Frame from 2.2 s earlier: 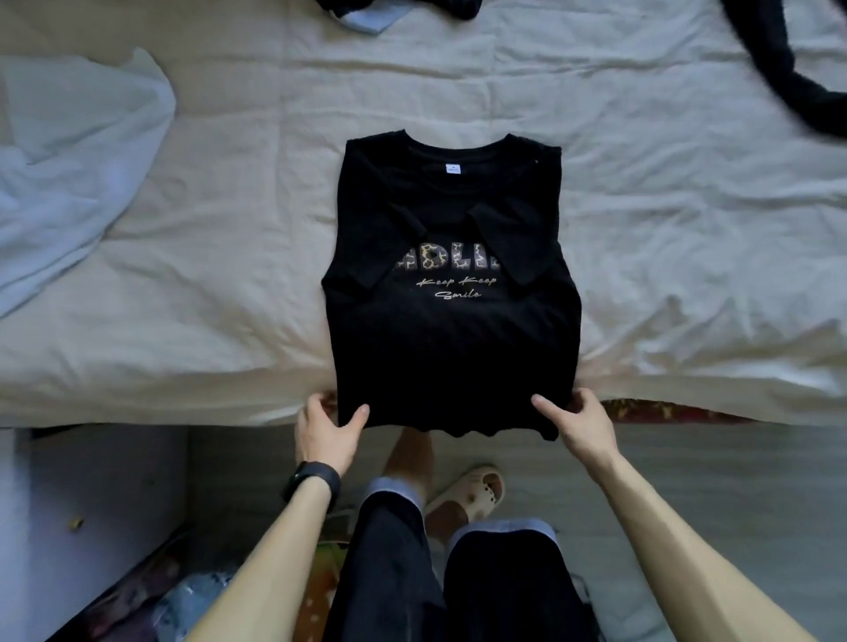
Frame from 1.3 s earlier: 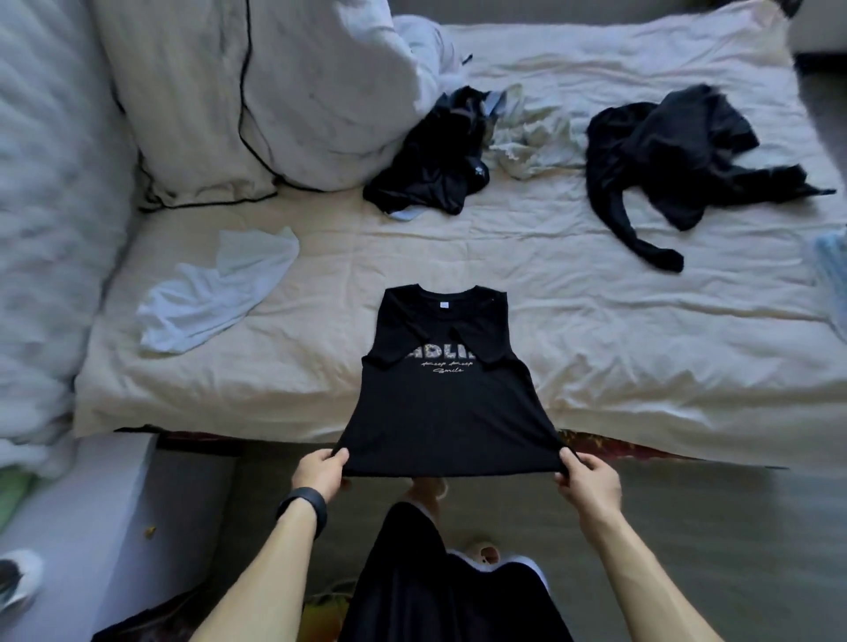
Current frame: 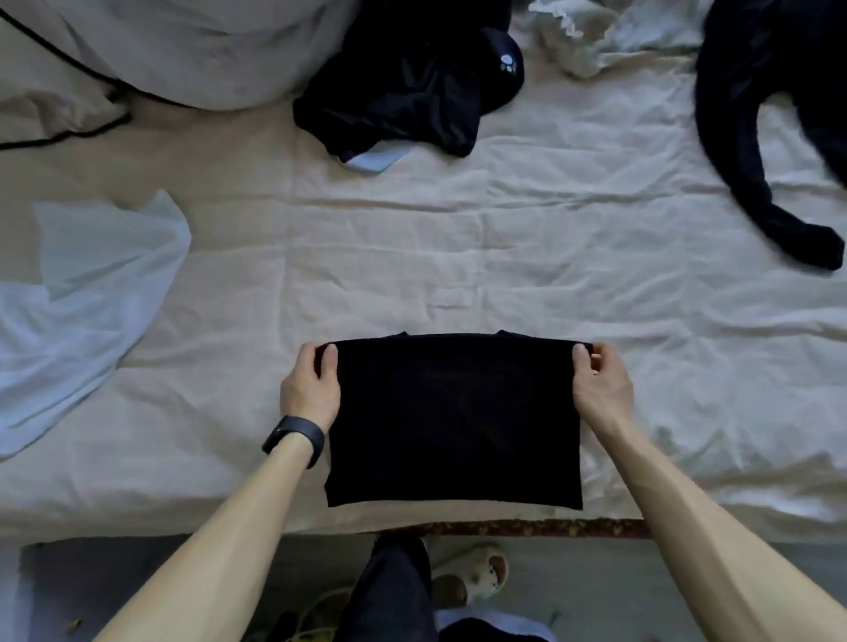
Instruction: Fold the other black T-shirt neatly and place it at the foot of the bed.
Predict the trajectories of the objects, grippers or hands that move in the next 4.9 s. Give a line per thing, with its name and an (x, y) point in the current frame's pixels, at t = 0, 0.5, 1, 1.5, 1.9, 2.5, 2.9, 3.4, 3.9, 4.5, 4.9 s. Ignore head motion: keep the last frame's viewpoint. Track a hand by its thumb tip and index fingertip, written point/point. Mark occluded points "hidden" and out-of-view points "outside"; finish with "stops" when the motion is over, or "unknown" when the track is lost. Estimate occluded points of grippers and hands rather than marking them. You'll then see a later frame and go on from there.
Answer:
black printed T-shirt: (454, 418) (455, 408) (449, 403) (449, 403) (449, 403) (479, 416) (475, 424) (453, 421) (363, 439) (352, 435) (375, 414)
left hand: (329, 345)/(329, 356) (336, 330)/(331, 339) (429, 430)/(420, 379) (427, 432)/(424, 380) (476, 479)/(479, 420) (561, 483)/(550, 457) (538, 474)/(525, 460) (561, 502)/(565, 478) (364, 495)/(356, 492) (333, 488)/(326, 486) (346, 464)/(333, 471)
right hand: (580, 346)/(575, 356) (577, 334)/(573, 344) (475, 405)/(488, 362) (474, 455)/(482, 408) (599, 444)/(601, 401) (614, 443)/(612, 395) (563, 369)/(567, 392) (556, 380)/(555, 374) (393, 365)/(394, 356) (305, 372)/(320, 348) (429, 450)/(457, 445)

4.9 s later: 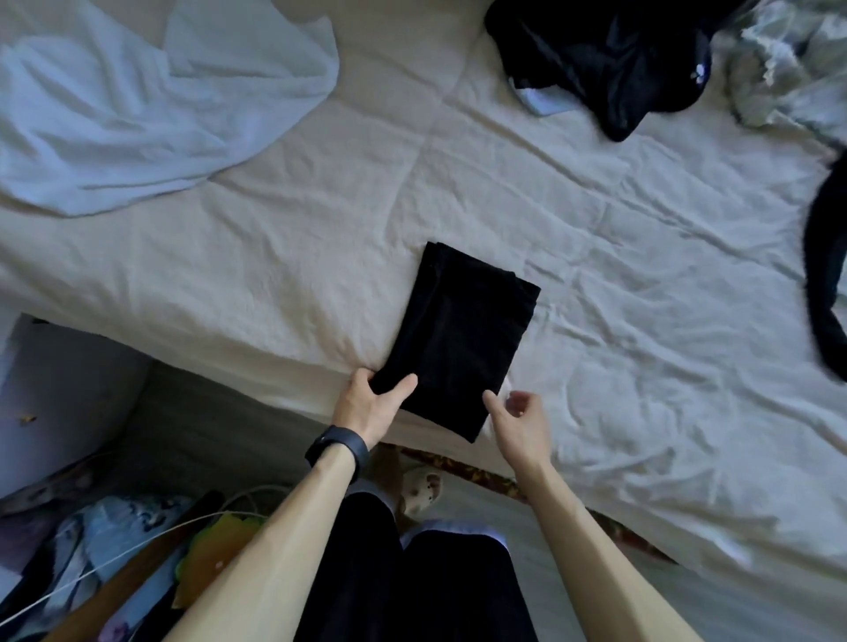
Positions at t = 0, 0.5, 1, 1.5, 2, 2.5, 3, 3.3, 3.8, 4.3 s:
black printed T-shirt: (459, 338) (453, 352) (494, 394) (493, 396) outside hidden hidden hidden hidden outside
left hand: (413, 371)/(383, 373) (404, 393)/(390, 414) (530, 347)/(534, 302) (524, 343)/(533, 324) outside unknown
right hand: (487, 389)/(505, 396) (492, 423)/(491, 428) (545, 447)/(552, 452) (558, 455)/(558, 452) outside unknown

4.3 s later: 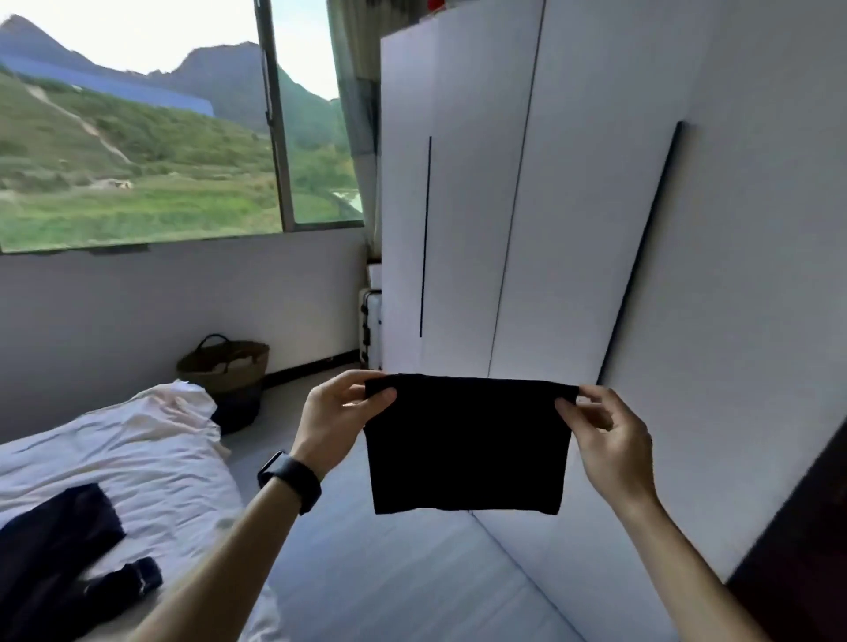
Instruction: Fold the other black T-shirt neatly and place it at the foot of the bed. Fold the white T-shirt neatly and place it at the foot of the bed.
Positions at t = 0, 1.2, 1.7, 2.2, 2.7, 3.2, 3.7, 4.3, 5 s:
black printed T-shirt: (467, 443) (249, 593) outside outside outside outside stops
left hand: (391, 398)/(389, 380) outside outside outside outside outside outside outside outside
right hand: (559, 402)/(568, 395) (234, 523)/(230, 518) (154, 580)/(150, 579) outside (174, 623)/(177, 619) outside outside outside (122, 539)/(83, 554)

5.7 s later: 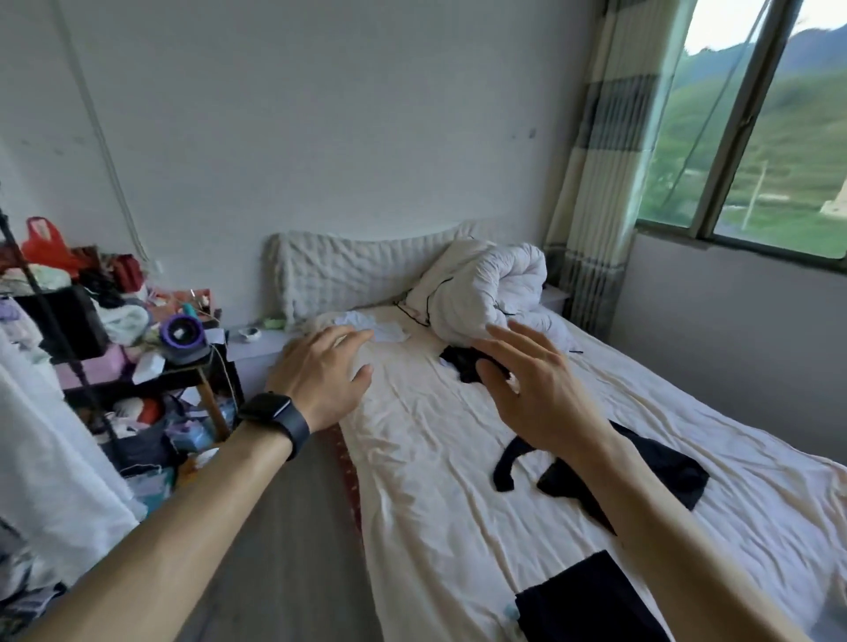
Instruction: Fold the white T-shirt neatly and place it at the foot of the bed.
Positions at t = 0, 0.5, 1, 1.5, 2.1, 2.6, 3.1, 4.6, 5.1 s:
white T-shirt with red lettering: (364, 324) (364, 324) (364, 324) (364, 324) (364, 324) (364, 324) (364, 324) (395, 242) (397, 234)
left hand: (369, 362)/(369, 324) (208, 308)/(218, 291) (224, 249)/(229, 239) (242, 241)/(244, 234) (284, 259)/(288, 256) (308, 302)/(312, 305) (319, 319)/(330, 315) (387, 192)/(389, 197) (388, 177)/(387, 178)
right hand: (485, 363)/(474, 344) (323, 307)/(328, 298) (317, 246)/(320, 243) (309, 235)/(312, 235) (321, 256)/(323, 257) (320, 296)/(321, 300) (331, 315)/(337, 319) (393, 192)/(394, 188) (413, 199)/(411, 202)

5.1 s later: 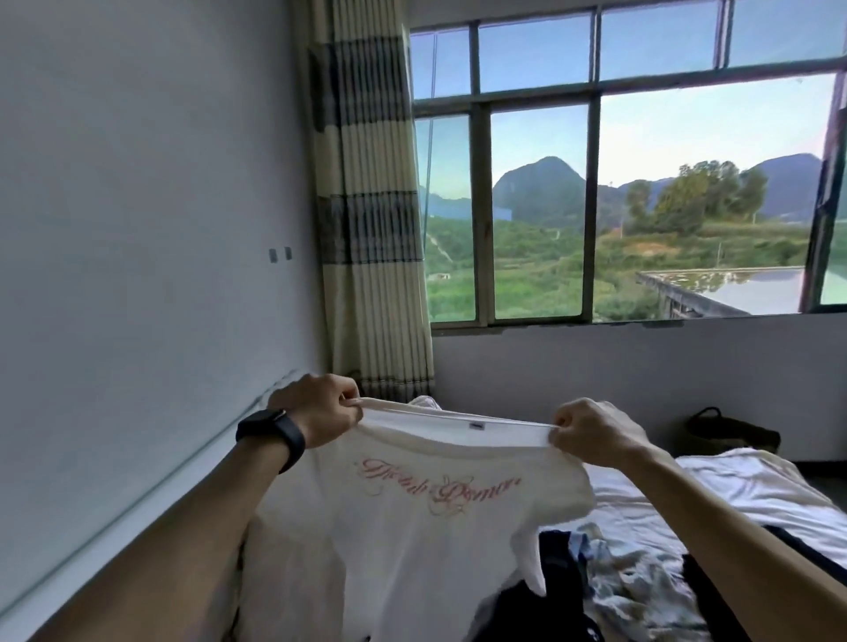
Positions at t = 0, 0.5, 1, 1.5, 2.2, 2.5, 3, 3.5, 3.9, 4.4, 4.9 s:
white T-shirt with red lettering: (430, 543) (429, 585) (417, 624) outside outside outside outside outside outside outside outside
left hand: (359, 401)/(352, 407) (366, 473)/(360, 466) (331, 487)/(327, 498) (333, 547)/(338, 571) outside outside outside outside outside outside outside
right hand: (555, 434)/(558, 443) (497, 448)/(508, 472) (525, 481)/(535, 497) (522, 508)/(528, 545) outside outside outside outside outside outside outside

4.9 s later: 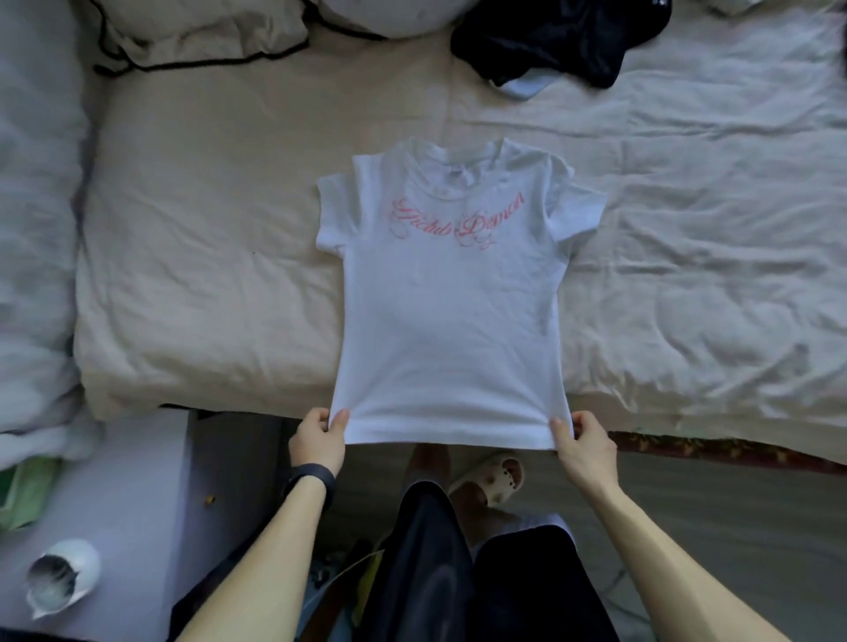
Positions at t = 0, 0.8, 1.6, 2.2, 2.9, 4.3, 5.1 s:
white T-shirt with red lettering: (453, 294) (458, 283) (489, 254) (505, 270) (462, 263) (416, 247) (441, 256)
left hand: (343, 410)/(338, 425) (445, 173)/(427, 145) (547, 143)/(539, 144) (609, 191)/(604, 187) (420, 151)/(404, 153) (325, 215)/(311, 214) (387, 245)/(378, 228)
right hand: (557, 417)/(560, 430) (558, 208)/(578, 199) (596, 235)/(600, 240) (609, 245)/(613, 253) (541, 139)/(544, 146) (346, 163)/(342, 161) (406, 157)/(415, 157)

